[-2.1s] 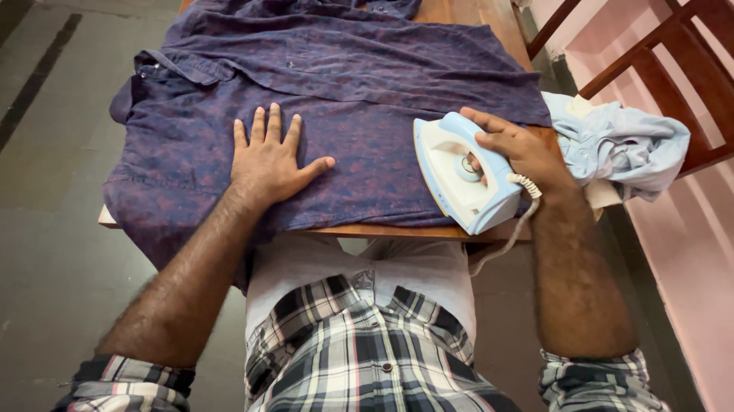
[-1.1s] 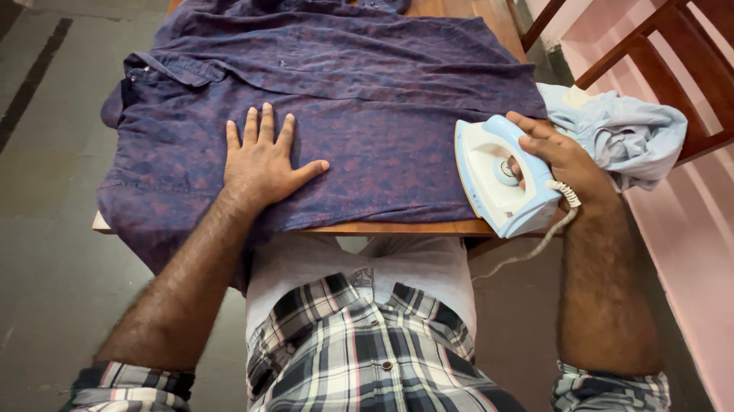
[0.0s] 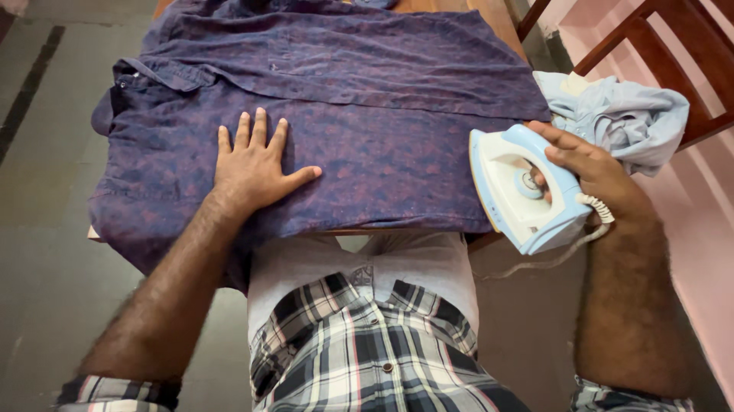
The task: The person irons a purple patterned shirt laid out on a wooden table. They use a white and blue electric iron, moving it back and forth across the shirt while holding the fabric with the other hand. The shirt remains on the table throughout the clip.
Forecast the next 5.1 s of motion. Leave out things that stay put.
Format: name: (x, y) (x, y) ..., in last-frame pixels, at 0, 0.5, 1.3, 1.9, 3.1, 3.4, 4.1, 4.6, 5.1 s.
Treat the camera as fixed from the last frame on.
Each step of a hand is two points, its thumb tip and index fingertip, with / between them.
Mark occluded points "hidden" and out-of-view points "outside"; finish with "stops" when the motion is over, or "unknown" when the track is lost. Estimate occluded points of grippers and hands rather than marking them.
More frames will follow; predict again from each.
white and blue electric iron: (526, 188) (441, 117) (351, 121) (376, 122) (445, 138) (463, 145) (475, 146) (445, 126) (441, 122)
left hand: (318, 172)/(279, 116) (320, 151)/(299, 108) (300, 118)/(282, 83) (307, 121)/(284, 82) (307, 120)/(284, 82) (306, 122)/(283, 82) (382, 110)/(379, 99) (378, 101)/(379, 98) (363, 98)/(353, 74)
right hand: (548, 151)/(529, 127) (453, 85)/(450, 47) (336, 85)/(331, 57) (366, 89)/(361, 61) (451, 104)/(443, 78) (471, 111)/(463, 88) (490, 111)/(481, 84) (451, 92)/(443, 61) (442, 89)/(437, 61)

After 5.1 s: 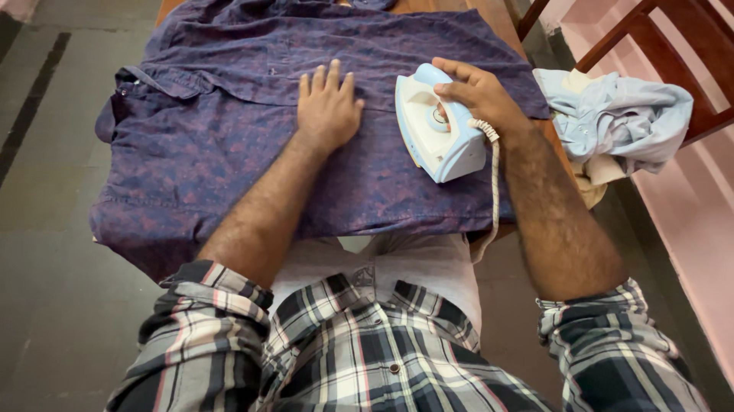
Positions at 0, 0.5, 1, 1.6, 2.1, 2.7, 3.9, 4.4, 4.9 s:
white and blue electric iron: (438, 124) (429, 122) (459, 131) (473, 130) (495, 126) (483, 130) (440, 146) (494, 144) (386, 144)
left hand: (362, 101)/(352, 78) (357, 107)/(345, 76) (357, 108)/(344, 77) (356, 108)/(344, 76) (358, 108)/(344, 76) (357, 108)/(344, 77) (334, 114)/(313, 86) (281, 126)/(251, 87) (280, 127)/(249, 87)
right hand: (439, 91)/(434, 64) (428, 88)/(424, 64) (467, 94)/(460, 69) (477, 92)/(478, 70) (500, 90)/(504, 63) (490, 95)/(495, 74) (441, 104)/(446, 80) (505, 107)/(510, 86) (383, 102)/(383, 75)

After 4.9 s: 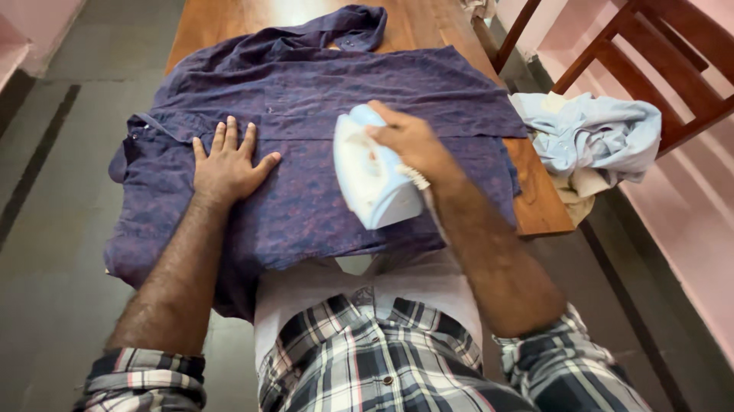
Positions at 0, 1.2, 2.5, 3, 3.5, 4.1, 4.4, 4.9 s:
white and blue electric iron: (374, 167) (476, 176) (348, 177) (433, 171) (487, 170) (454, 151) (385, 168) (382, 176)
left hand: (278, 157)/(249, 124) (277, 156)/(250, 123) (237, 146)/(244, 134) stops
right hand: (369, 130)/(368, 106) (478, 141)/(483, 122) (340, 141)/(341, 120) (442, 138)/(440, 120) (505, 135)/(503, 121) (479, 115)/(471, 96) (394, 131)/(387, 111) (461, 134)/(459, 117)

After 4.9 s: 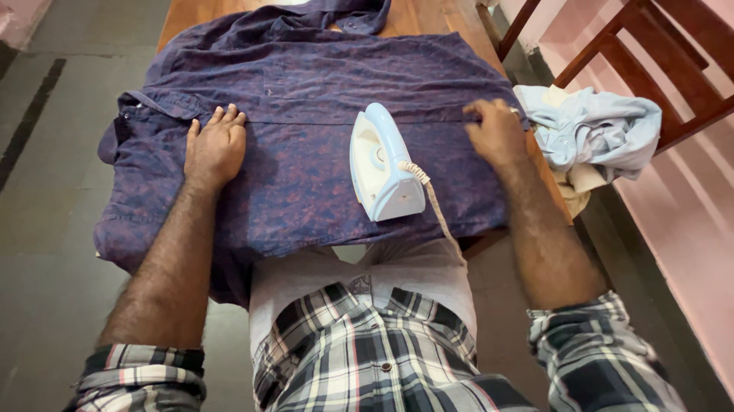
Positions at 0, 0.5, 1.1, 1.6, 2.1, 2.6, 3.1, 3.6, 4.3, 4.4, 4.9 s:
white and blue electric iron: (384, 164) (384, 164) (384, 164) (387, 164) (463, 164) (367, 154) (379, 166) (458, 165) (431, 145) (390, 148) (308, 173)
right hand: (466, 122)/(465, 105) (470, 112)/(472, 110) (407, 103)/(407, 106) (379, 131)/(379, 108) (469, 132)/(470, 112) (363, 113)/(357, 89) (372, 132)/(368, 108) (459, 129)/(458, 110) (432, 118)/(422, 83) (394, 119)/(381, 82) (283, 142)/(271, 117)

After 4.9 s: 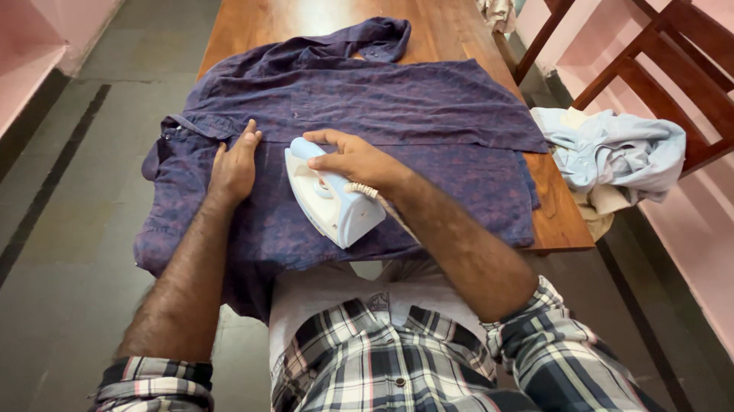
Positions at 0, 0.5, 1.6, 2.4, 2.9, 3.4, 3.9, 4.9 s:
white and blue electric iron: (331, 192) (349, 203) (339, 205) (317, 202) (323, 208) (288, 185) (318, 209) (309, 206)
left hand: (247, 138)/(251, 122) (259, 142)/(253, 123) (251, 130)/(231, 111) (252, 135)/(255, 124) (252, 177)/(247, 153) (224, 168)/(227, 148) (224, 169)/(215, 144) (202, 170)/(191, 148)
right hand: (311, 164)/(301, 141) (334, 172)/(322, 147) (322, 177)/(312, 154) (297, 174)/(286, 150) (305, 176)/(292, 151) (262, 154)/(254, 134) (301, 182)/(288, 159) (293, 179)/(271, 160)

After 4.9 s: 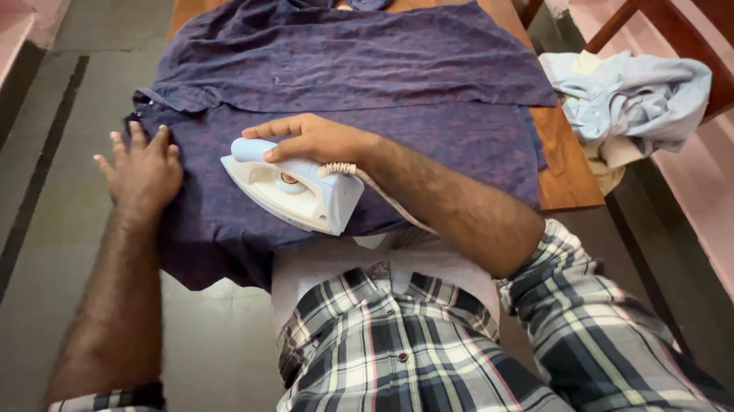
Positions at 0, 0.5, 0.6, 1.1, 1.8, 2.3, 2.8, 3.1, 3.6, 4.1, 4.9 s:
white and blue electric iron: (291, 187) (243, 164) (247, 166) (282, 185) (276, 186) (361, 193) (437, 185) (471, 179) (401, 115) (385, 152) (471, 156)
left hand: (177, 151)/(162, 127) (164, 152)/(145, 134) (163, 152)/(143, 133) (165, 153)/(143, 134) (164, 153)/(148, 133) (162, 151)/(146, 132) (165, 153)/(146, 133) (164, 152)/(146, 133) (166, 152)/(147, 134) (161, 152)/(142, 133) (160, 155)/(141, 134)
right hand: (270, 159)/(244, 138) (211, 129)/(192, 113) (210, 132)/(194, 117) (251, 151)/(224, 138) (255, 163)/(222, 144) (365, 176)/(323, 161) (448, 165)/(406, 146) (490, 161)/(447, 138) (418, 79)/(387, 57) (385, 123)/(359, 106) (479, 133)/(449, 110)

